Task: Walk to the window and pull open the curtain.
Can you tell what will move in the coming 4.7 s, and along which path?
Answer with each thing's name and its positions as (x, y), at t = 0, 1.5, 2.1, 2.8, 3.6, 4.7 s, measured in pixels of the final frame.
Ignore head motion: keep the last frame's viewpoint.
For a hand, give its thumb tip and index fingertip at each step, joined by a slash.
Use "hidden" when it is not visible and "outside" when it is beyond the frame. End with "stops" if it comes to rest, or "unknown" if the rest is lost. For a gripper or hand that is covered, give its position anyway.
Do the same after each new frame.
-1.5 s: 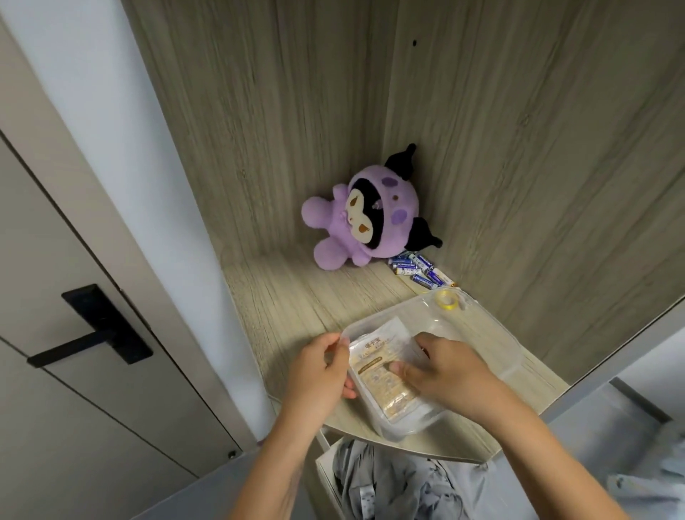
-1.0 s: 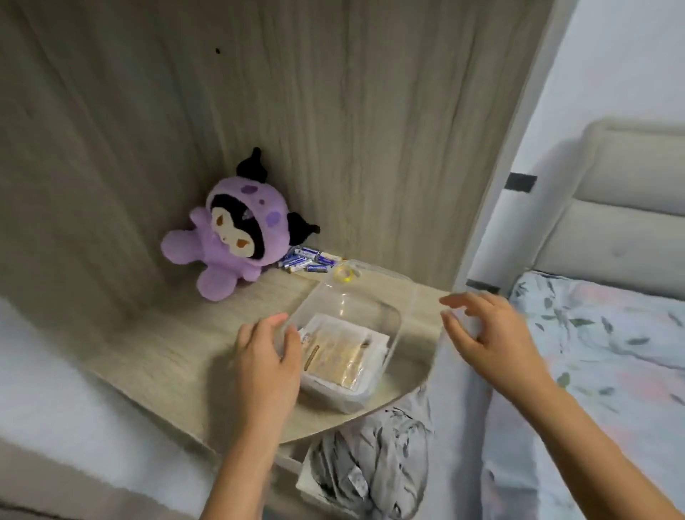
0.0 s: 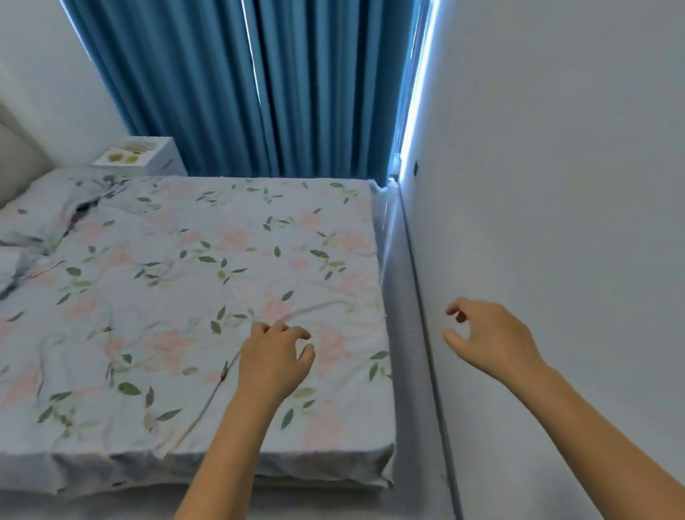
left hand: (314, 338)/(312, 328) (380, 151)/(376, 152) (390, 100)/(387, 102) (356, 78)/(352, 78) (292, 61)/(285, 62) (173, 68)/(166, 71)
right hand: (445, 327)/(446, 309) (448, 146)/(447, 138) (428, 93)/(428, 90) (389, 69)/(388, 68) (311, 50)/(304, 49) (184, 62)/(178, 63)

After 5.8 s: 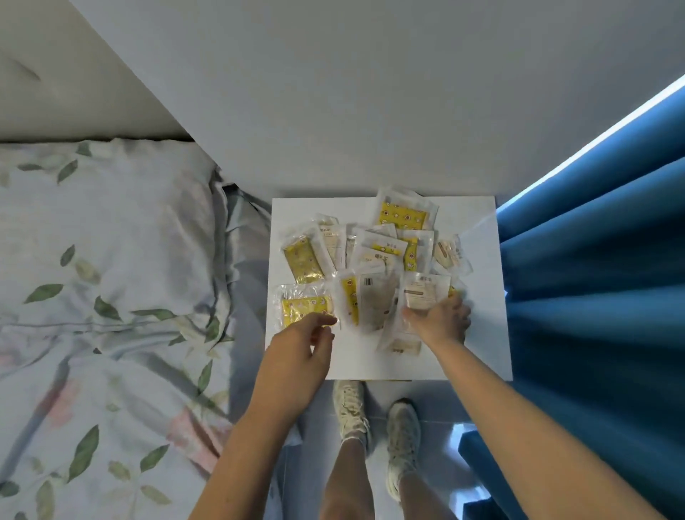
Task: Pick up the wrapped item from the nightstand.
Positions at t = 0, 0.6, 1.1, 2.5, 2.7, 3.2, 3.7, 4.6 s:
bunch of large beige packets: (423, 297) (380, 328) (336, 347) (282, 355) (281, 357) (283, 368) (271, 371) outside
bunch of small beige packets: (374, 298) (374, 298) (374, 298) (390, 309) (384, 313) (360, 325) (366, 320) (409, 394)
left hand: (325, 327)/(338, 318) (391, 319)/(385, 313) (337, 340)/(355, 328) (285, 346)/(295, 342) (284, 347)/(292, 342) (288, 360)/(299, 356) (278, 361)/(286, 356) outside
right hand: (402, 307)/(459, 293) (399, 305)/(380, 309) (397, 325)/(429, 308) (382, 315)/(394, 310) (376, 316)/(385, 301) (358, 325)/(373, 315) (360, 326)/(369, 313) (414, 432)/(383, 369)

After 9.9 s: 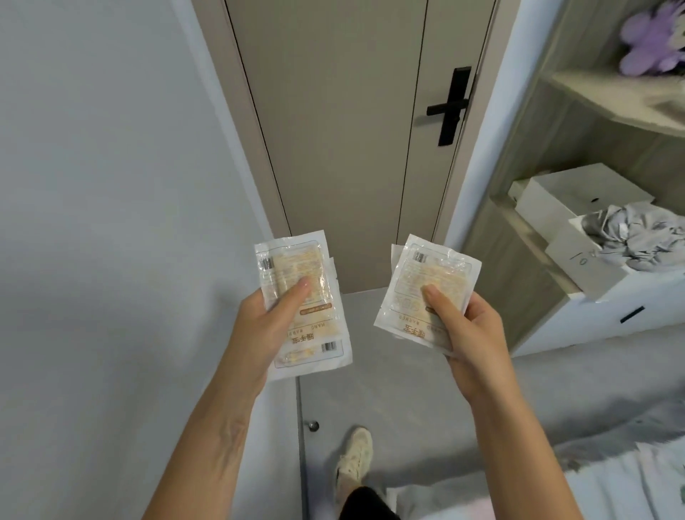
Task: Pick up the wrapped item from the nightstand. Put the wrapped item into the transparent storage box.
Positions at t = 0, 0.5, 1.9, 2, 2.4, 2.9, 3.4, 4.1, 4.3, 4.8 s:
bunch of large beige packets: (304, 306) (415, 120) outside outside outside outside outside outside outside hidden
bunch of small beige packets: (428, 294) (493, 111) outside outside outside outside outside outside outside hidden
left hand: (307, 279)/(315, 278) (418, 127)/(424, 129) outside outside outside outside outside outside outside outside
right hand: (427, 290)/(422, 281) (494, 132)/(493, 133) outside outside outside outside outside outside outside outside

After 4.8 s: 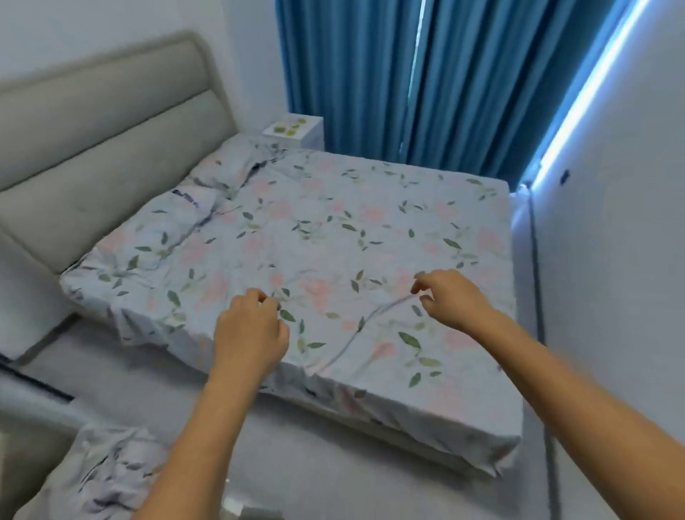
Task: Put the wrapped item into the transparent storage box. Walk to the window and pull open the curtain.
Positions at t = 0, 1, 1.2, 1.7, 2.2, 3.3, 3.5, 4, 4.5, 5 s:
left hand: (283, 312)/(278, 302) (646, 250)/(625, 252) (600, 209)/(584, 213) (572, 128)/(559, 136) (594, 83)/(582, 91) (513, 48)/(507, 52) (489, 53)/(484, 58) (438, 58)/(433, 64) (377, 56)/(374, 63) (328, 69)/(326, 74)
right hand: (425, 291)/(414, 288) outside outside (636, 138)/(628, 141) (624, 93)/(620, 94) (531, 48)/(527, 48) (507, 46)/(502, 46) (444, 48)/(438, 50) (384, 49)/(379, 51) (335, 68)/(331, 71)

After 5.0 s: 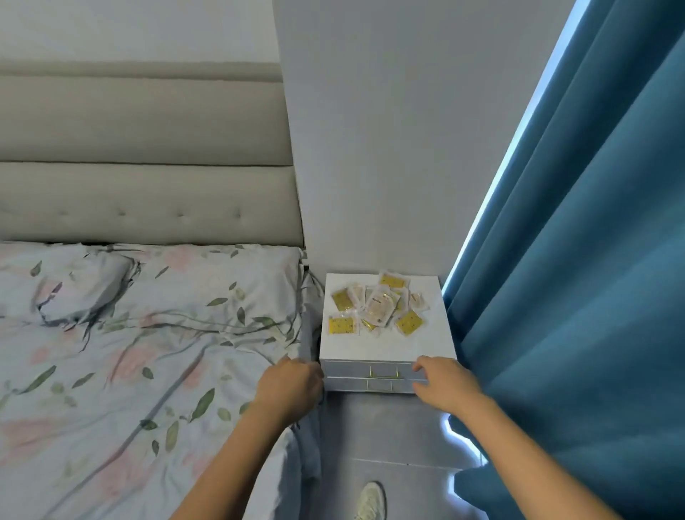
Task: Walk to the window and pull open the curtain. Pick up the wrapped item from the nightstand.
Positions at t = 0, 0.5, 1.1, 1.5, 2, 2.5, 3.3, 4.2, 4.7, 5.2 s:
bunch of beige and yellow packets: (379, 307) (379, 307) (380, 304) (388, 312) (389, 319) (358, 308) (314, 316) (300, 266) (323, 342) hidden
yellow patterned packet: (340, 325) (340, 325) (340, 325) (344, 325) (347, 335) (349, 307) (310, 312) (295, 264) (317, 342) hidden
dark yellow patterned packet: (342, 299) (342, 299) (342, 299) (342, 299) (342, 299) (342, 299) (341, 294) (323, 258) (353, 315) hidden
left hand: (319, 373)/(322, 371) (338, 291)/(342, 292) (340, 316)/(346, 316) (346, 321)/(337, 305) (349, 326)/(341, 316) (361, 291)/(361, 291) (314, 298)/(313, 301) (308, 248)/(314, 249) (327, 325)/(332, 314) unknown
right hand: (413, 377)/(411, 364) (392, 281)/(392, 277) (372, 298)/(396, 295) (380, 303)/(398, 301) (386, 308)/(391, 306) (355, 301)/(358, 294) (337, 298)/(346, 279) (316, 249)/(314, 245) (340, 307)/(331, 311) unknown

